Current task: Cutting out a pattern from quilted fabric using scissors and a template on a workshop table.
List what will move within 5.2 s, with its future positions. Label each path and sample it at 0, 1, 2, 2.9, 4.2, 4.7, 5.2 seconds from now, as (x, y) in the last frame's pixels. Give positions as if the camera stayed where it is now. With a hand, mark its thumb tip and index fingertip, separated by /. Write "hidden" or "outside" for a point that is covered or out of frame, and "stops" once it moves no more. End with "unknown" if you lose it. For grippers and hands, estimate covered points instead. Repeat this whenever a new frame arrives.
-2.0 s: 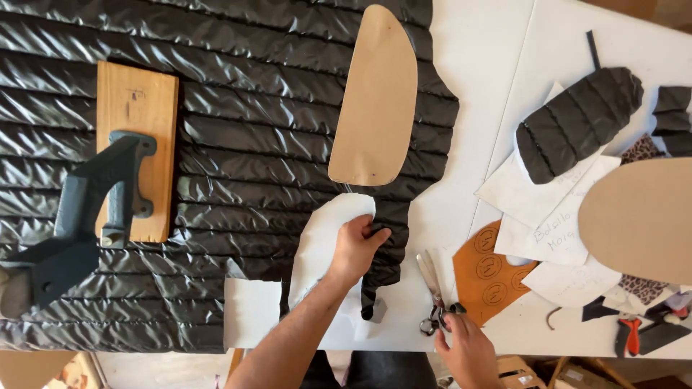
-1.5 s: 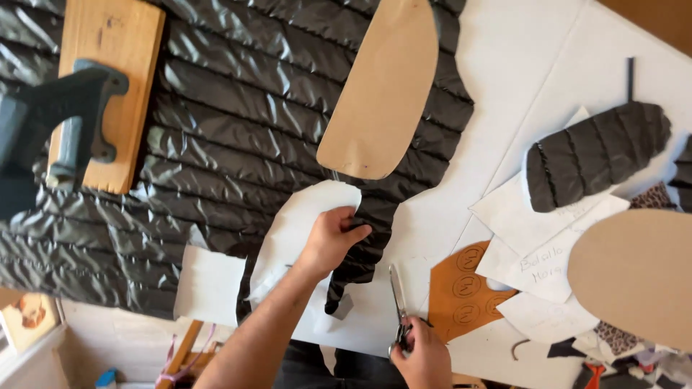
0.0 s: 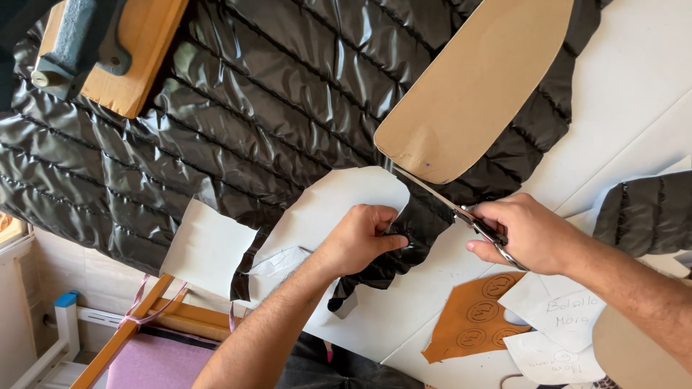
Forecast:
metal scissors: (460, 213) (434, 201) (387, 198) (323, 203) (372, 146) (395, 123) (429, 91)
long black quilted fabric strip: (395, 249) (403, 243) (312, 235) (287, 173) (308, 151) (301, 147) (306, 144)
left hand: (404, 242)/(394, 243) (398, 246)/(388, 246) (287, 250)/(322, 205) (355, 168)/(382, 98) (332, 118)/(324, 124) (325, 116)/(320, 122) (320, 115)/(320, 121)
right hand: (470, 247)/(494, 239) (447, 228)/(464, 235) (374, 230)/(382, 227) (300, 207)/(301, 212) (335, 164)/(336, 167) (357, 137)/(357, 142) (391, 105)/(385, 118)

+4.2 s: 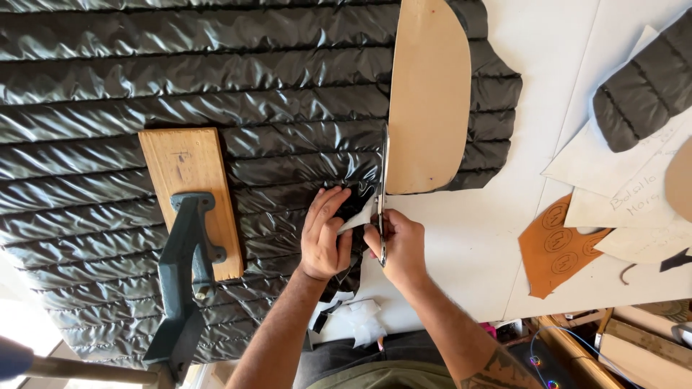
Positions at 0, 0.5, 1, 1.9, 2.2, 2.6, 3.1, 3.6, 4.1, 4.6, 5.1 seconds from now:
metal scissors: (383, 200) (387, 184) (393, 156) (398, 120) (399, 87) (403, 55) (406, 206) (452, 284) (468, 282) (473, 285) (457, 264)
long black quilted fabric strip: (348, 254) (346, 255) (349, 252) (351, 249) (352, 251) (352, 250) (351, 253) (298, 218) (321, 180) (301, 228) (319, 225)
left hand: (349, 228)/(346, 228) (344, 230)/(343, 229) (342, 235)/(343, 229) (343, 232)/(344, 228) (344, 233)/(344, 229) (345, 232)/(346, 228) (347, 234)/(348, 230) (318, 238)/(309, 220) (413, 219)/(445, 184) (427, 222)/(409, 214) (428, 146)/(386, 126)
right hand: (368, 229)/(370, 229) (369, 211)/(371, 212) (376, 183)/(378, 190) (378, 154)/(380, 157) (383, 121)/(383, 129) (384, 92)/(386, 101) (393, 245)/(400, 247) (447, 308)/(445, 309) (461, 305)/(458, 305) (466, 308)/(462, 306) (447, 287)/(443, 282)

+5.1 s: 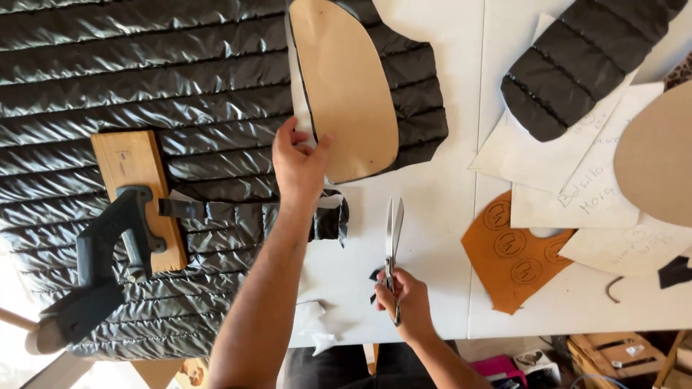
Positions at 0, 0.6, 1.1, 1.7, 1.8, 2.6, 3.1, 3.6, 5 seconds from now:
metal scissors: (390, 263) (386, 253) (390, 197) (399, 186) (399, 188) (412, 180) (418, 184) (418, 151) (418, 108)
elongated cardboard template pinned to black fabric: (344, 92) (355, 84) (354, 80) (353, 79) (352, 80) (348, 87) (348, 90) (352, 89) (355, 95)
short black quilted fabric offcut: (416, 92) (434, 77) (435, 71) (437, 68) (434, 70) (418, 66) stops
left hand: (328, 135)/(296, 121) (337, 118)/(326, 121) (381, 143)/(364, 133) (381, 141)/(366, 133) (379, 143)/(363, 134) (367, 151)/(352, 140) (366, 155)/(351, 143) stops
right hand: (376, 285)/(376, 282) (369, 275)/(369, 272) (364, 211)/(369, 206) (375, 199)/(379, 202) (377, 204)/(379, 207) (400, 209)/(401, 204) (409, 213)/(410, 213) (410, 180)/(409, 176) (415, 140)/(415, 141)

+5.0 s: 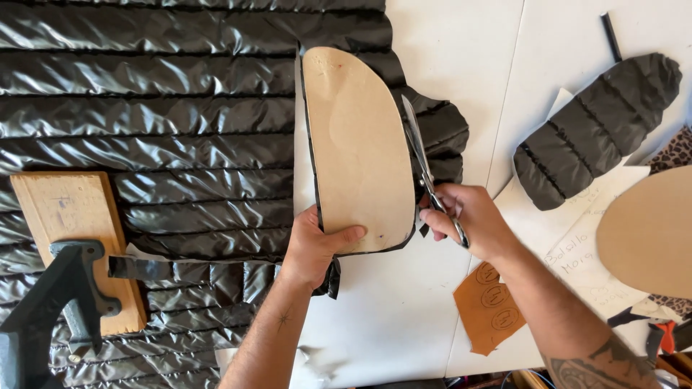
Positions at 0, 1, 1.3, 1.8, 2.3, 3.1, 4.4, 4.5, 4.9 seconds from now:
metal scissors: (428, 180) (427, 139) (422, 126) (420, 104) (422, 82) (403, 63) (533, 295) (559, 325) outside
elongated cardboard template pinned to black fabric: (359, 153) (365, 161) (366, 161) (365, 166) (364, 168) (365, 172) (381, 184) (407, 217) outside
left hand: (369, 229)/(354, 211) (368, 233)/(355, 215) (368, 234)/(355, 217) (364, 240)/(356, 220) (362, 243)/(355, 219) (358, 248)/(357, 224) (362, 264)/(358, 239) (366, 297)/(360, 271) outside
right hand: (424, 216)/(422, 213) (432, 180)/(430, 173) (432, 167)/(434, 162) (435, 140)/(440, 137) (445, 110)/(454, 105) (433, 84)/(447, 76) (529, 321)/(518, 307) unknown

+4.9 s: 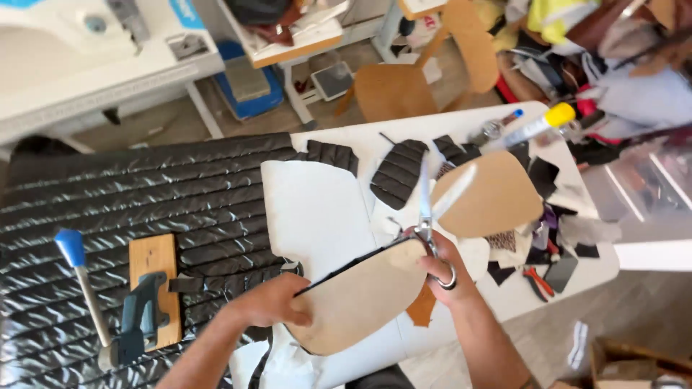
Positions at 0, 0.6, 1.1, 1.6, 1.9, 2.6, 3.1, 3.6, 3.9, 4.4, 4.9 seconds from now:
metal scissors: (427, 221) (497, 296) (528, 372) (509, 370) (492, 362) (471, 356) (470, 336) (408, 327) (377, 301) (367, 299) (386, 306)
elongated cardboard template pinned to black fabric: (357, 298) (353, 331) outside outside (363, 387) (331, 388) (316, 364) (290, 322) (266, 337) (293, 317) (350, 332)
left hand: (307, 323)/(315, 306) (420, 348)/(379, 323) outside outside outside/(421, 386) outside/(396, 387) outside/(379, 386) (341, 355)/(322, 348) (315, 367)/(295, 358) (323, 356)/(309, 338) (325, 354)/(319, 341)
right hand: (422, 260)/(408, 236) (482, 340)/(477, 306) outside outside outside outside (479, 378)/(475, 363) (413, 361)/(414, 334) (383, 329)/(388, 301) (369, 316)/(373, 304) (368, 333)/(373, 326)

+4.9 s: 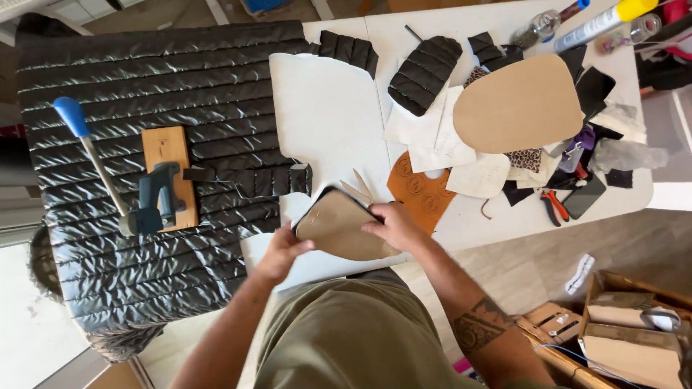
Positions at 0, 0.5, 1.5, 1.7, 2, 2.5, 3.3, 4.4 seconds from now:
elongated cardboard template pinned to black fabric: (344, 227) (344, 214) (393, 181) (397, 183) (396, 187) (397, 184) (374, 190) (385, 214)
left hand: (318, 243)/(313, 232) (311, 228)/(309, 241) (357, 224)/(354, 227) (357, 226)/(354, 227) (359, 229)/(356, 229) (356, 217)/(354, 229) (340, 223)/(338, 223) (384, 197)/(381, 185)
right hand: (362, 229)/(367, 224) (351, 248)/(351, 235) (378, 232)/(382, 234) (379, 237)/(382, 235) (383, 242)/(385, 239) (408, 243)/(412, 244) (438, 207)/(430, 211) (413, 213)/(419, 200)

